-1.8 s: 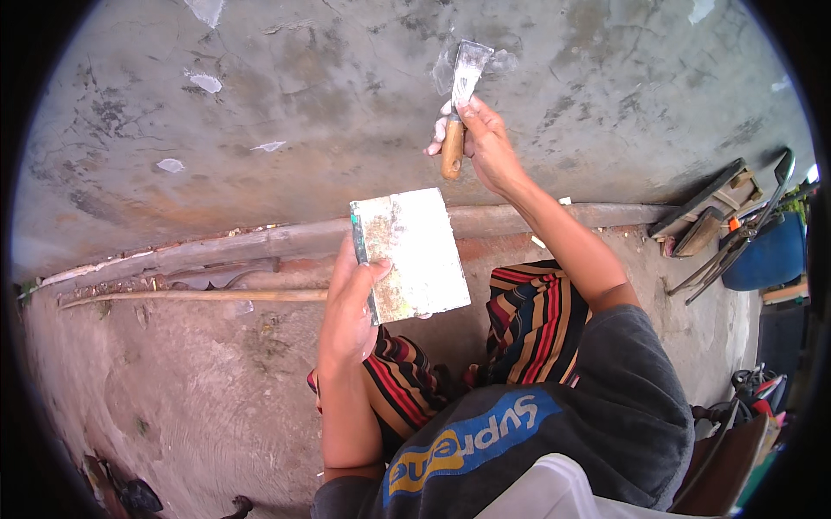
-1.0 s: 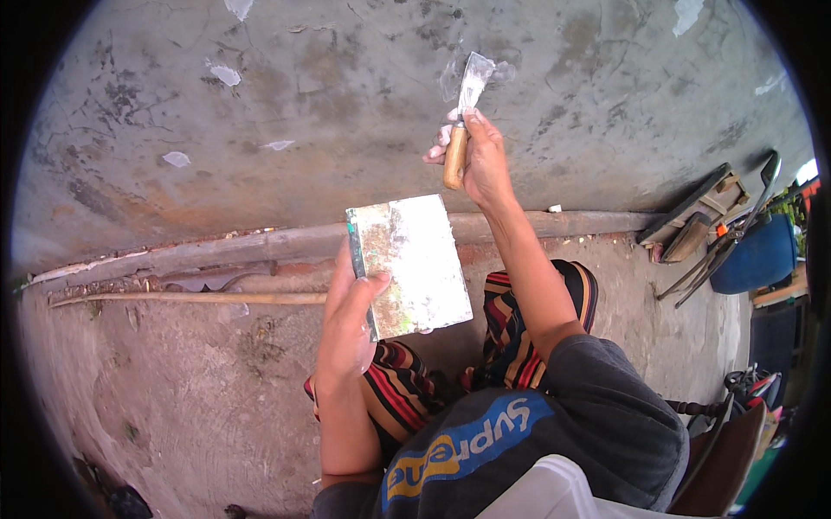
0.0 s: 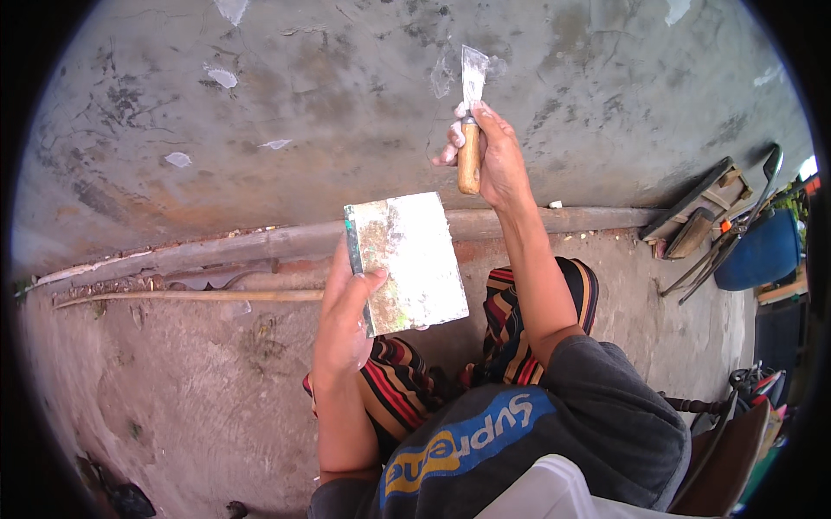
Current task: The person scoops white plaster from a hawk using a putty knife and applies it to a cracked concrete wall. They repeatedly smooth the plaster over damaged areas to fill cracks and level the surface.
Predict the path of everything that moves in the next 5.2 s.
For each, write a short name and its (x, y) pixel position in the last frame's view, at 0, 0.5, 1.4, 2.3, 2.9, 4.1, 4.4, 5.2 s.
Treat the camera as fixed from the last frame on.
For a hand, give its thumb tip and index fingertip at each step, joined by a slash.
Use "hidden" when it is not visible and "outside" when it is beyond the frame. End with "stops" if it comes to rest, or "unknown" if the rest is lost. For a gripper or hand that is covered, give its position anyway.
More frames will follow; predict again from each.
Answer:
putty knife with wooden handle: (470, 117) (481, 121) (470, 149) (477, 121) (466, 136) (503, 88) (544, 67) (516, 93)
right hand: (478, 103)/(456, 114) (487, 110)/(468, 121) (476, 135)/(458, 151) (481, 111)/(463, 127) (469, 125)/(454, 145) (516, 87)/(540, 89) (547, 67)/(568, 74) (524, 94)/(546, 98)

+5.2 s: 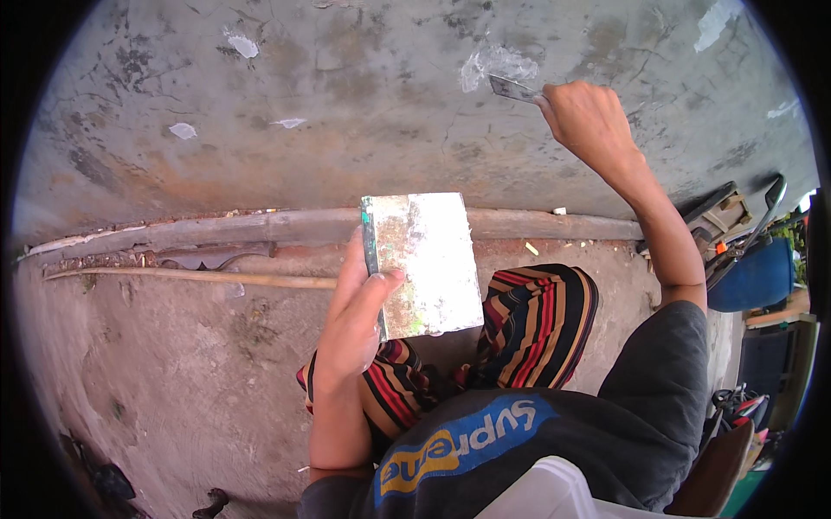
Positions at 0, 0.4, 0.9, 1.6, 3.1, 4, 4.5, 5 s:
putty knife with wooden handle: (541, 99) (582, 98) (570, 101) (596, 94) outside outside outside outside
square plaster-covered board (hawk): (421, 265) (417, 267) (422, 270) (427, 270) (395, 200) (398, 206) (386, 212) (387, 217)
left hand: (396, 272)/(392, 220) (389, 274)/(382, 220) (397, 279)/(390, 223) (398, 280)/(386, 224) (359, 207)/(359, 173) (361, 214)/(361, 173) (349, 221)/(353, 178) (350, 225)/(356, 181)
right hand: (550, 101)/(570, 107) (584, 101)/(602, 113) (573, 101)/(591, 109) (601, 97)/(617, 109) outside outside outside outside

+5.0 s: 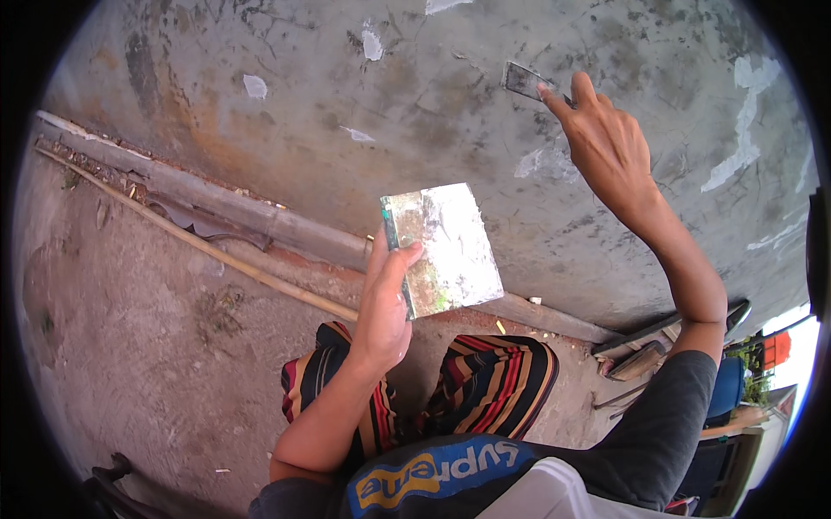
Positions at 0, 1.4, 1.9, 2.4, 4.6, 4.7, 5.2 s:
putty knife with wooden handle: (556, 95) (563, 77) (572, 63) (566, 54) (531, 184) (528, 180) (530, 149)
square plaster-covered board (hawk): (441, 249) (457, 248) (461, 248) (465, 251) (446, 263) (444, 262) (440, 251)
left hand: (414, 243)/(420, 210) (430, 240)/(439, 210) (434, 243)/(442, 207) (438, 246)/(445, 209) (409, 255)/(418, 218) stops
right hand: (590, 120)/(555, 86) (562, 79)/(568, 89) (575, 60)/(588, 74) (559, 46)/(576, 64) (524, 185)/(533, 148) (521, 182)/(530, 146) (519, 148)/(530, 115)

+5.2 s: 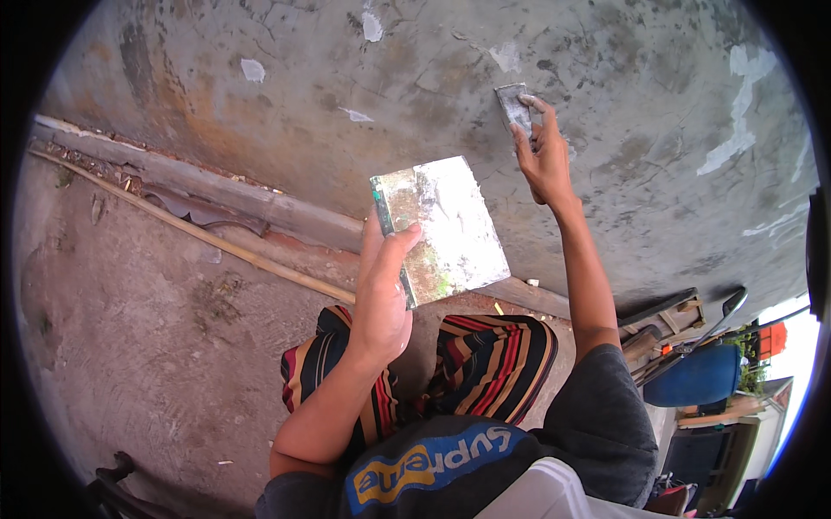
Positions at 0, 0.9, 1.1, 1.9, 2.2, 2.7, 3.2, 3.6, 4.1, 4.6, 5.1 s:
putty knife with wooden handle: (526, 132) (557, 77) (525, 130) (557, 71) (563, 67) (565, 70) (566, 68) (563, 70) (568, 72) (569, 95) (489, 99)
square plaster-covered board (hawk): (440, 231) (442, 233) (442, 233) (440, 231) (448, 231) (450, 233) (445, 231) (446, 227) (444, 226) (435, 229) (425, 237)
right hand: (514, 131)/(525, 100) (537, 67)/(550, 41) (514, 120)/(525, 94) (576, 88)/(546, 54) (580, 78)/(524, 50) (578, 78)/(528, 54) (582, 78)/(535, 56) (578, 82)/(531, 59) (578, 83)/(536, 59) (562, 105)/(565, 70) (474, 108)/(500, 86)

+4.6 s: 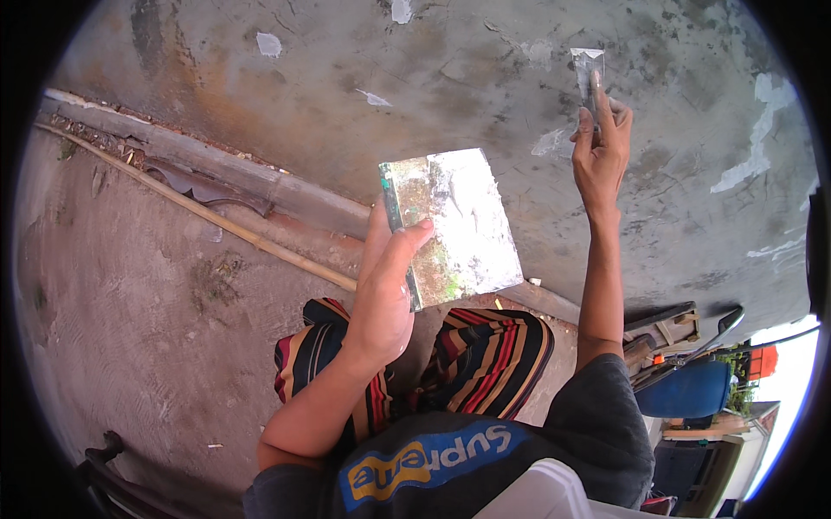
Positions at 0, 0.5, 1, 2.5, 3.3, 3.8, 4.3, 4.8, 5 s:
putty knife with wooden handle: (593, 104) (512, 98) (499, 114) (492, 244) (510, 221) (477, 259) (426, 278) (408, 287) (405, 287)
square plaster-covered board (hawk): (451, 228) (439, 235) (426, 220) (453, 197) (424, 193) (436, 211) (363, 179) (371, 192) (377, 198)
left hand: (424, 226)/(430, 189) (402, 234)/(409, 193) (385, 217)/(390, 179) (446, 199)/(440, 187) (416, 195)/(411, 186) (427, 208)/(423, 194) (357, 186)/(358, 172) (362, 203)/(363, 180) (363, 207)/(371, 186)
right hand: (584, 113)/(592, 79) (495, 105)/(524, 86) (489, 119)/(509, 100) (509, 247)/(500, 226) (510, 236)/(507, 225) (483, 266)/(475, 284) (437, 291)/(433, 282) (421, 295)/(414, 289) (416, 295)/(413, 293)

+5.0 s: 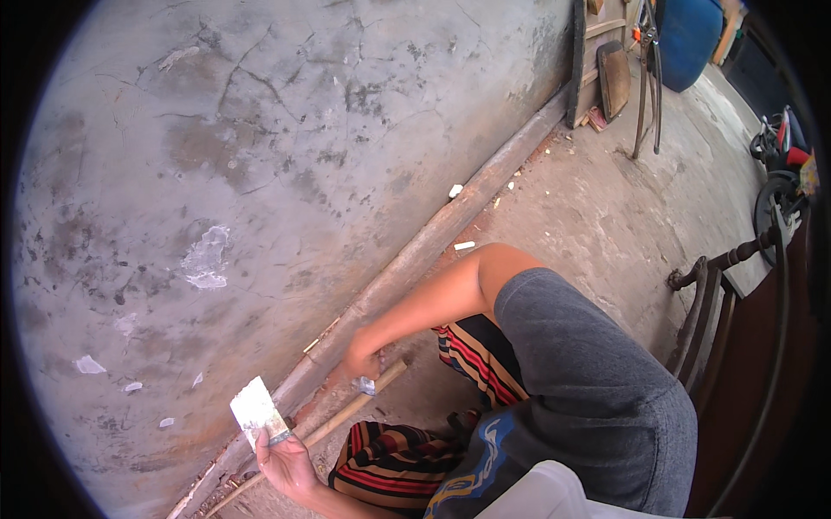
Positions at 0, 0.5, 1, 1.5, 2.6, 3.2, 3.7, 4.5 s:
putty knife with wooden handle: (365, 381) (367, 389) (385, 368) (400, 349) hidden (462, 212) (502, 140) (485, 160)
square plaster-covered board (hawk): (260, 414) (261, 412) (278, 386) (311, 344) (440, 210) (433, 198) (433, 206) (438, 209)
left hand: (259, 432)/(251, 413) (260, 432)/(253, 409) (277, 405)/(271, 382) (308, 367)/(300, 337) (441, 219)/(435, 215) (436, 206)/(422, 197) (440, 210)/(426, 205) (445, 213)/(432, 213)
right hand: (376, 375)/(377, 372) (376, 381)/(382, 375) (395, 360)/(380, 358) (410, 349)/(396, 344) (427, 294)/(424, 295) (479, 208)/(465, 213) (515, 139)/(500, 138) (505, 156)/(482, 157)

